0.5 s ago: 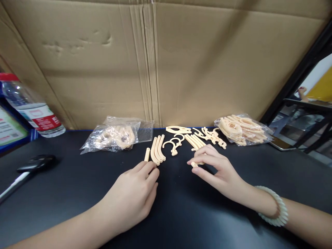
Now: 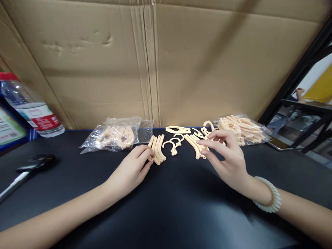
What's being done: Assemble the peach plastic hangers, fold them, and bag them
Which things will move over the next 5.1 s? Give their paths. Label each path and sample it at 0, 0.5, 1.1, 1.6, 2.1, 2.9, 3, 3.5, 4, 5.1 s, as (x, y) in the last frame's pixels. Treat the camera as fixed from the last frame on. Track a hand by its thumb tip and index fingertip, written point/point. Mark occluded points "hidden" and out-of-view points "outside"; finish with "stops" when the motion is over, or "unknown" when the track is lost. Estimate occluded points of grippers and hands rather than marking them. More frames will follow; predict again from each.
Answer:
peach hanger hook: (208, 136) (172, 147) stops
peach hanger center body: (178, 129) (178, 129) (178, 129) (178, 129) (178, 129) (178, 128) (178, 126) (192, 134) (188, 175) (180, 170)
left hand: (152, 160)/(155, 160) (161, 174)/(166, 158) (159, 176)/(169, 158) (159, 176)/(167, 156) (158, 177)/(170, 174) (157, 180)/(167, 180) (156, 181)/(166, 181) (157, 172)/(167, 166) (168, 175)/(172, 168) (166, 177)/(168, 175)
right hand: (204, 149)/(197, 145) (189, 153)/(180, 148) (203, 158)/(196, 151) (199, 156)/(193, 152) (197, 144)/(193, 144) (177, 130)/(177, 126) (178, 129)/(178, 125) (197, 131)/(193, 123) (193, 178)/(185, 169) (196, 164)/(204, 163)

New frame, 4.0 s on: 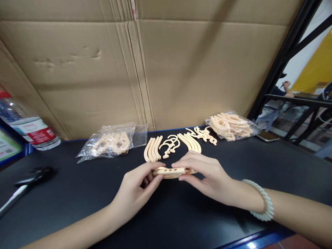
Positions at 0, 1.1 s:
peach hanger center body: (174, 172) (169, 168)
left hand: (160, 175)/(163, 168) (159, 177)/(160, 175)
right hand: (181, 175)/(172, 167) (185, 162)/(192, 160)

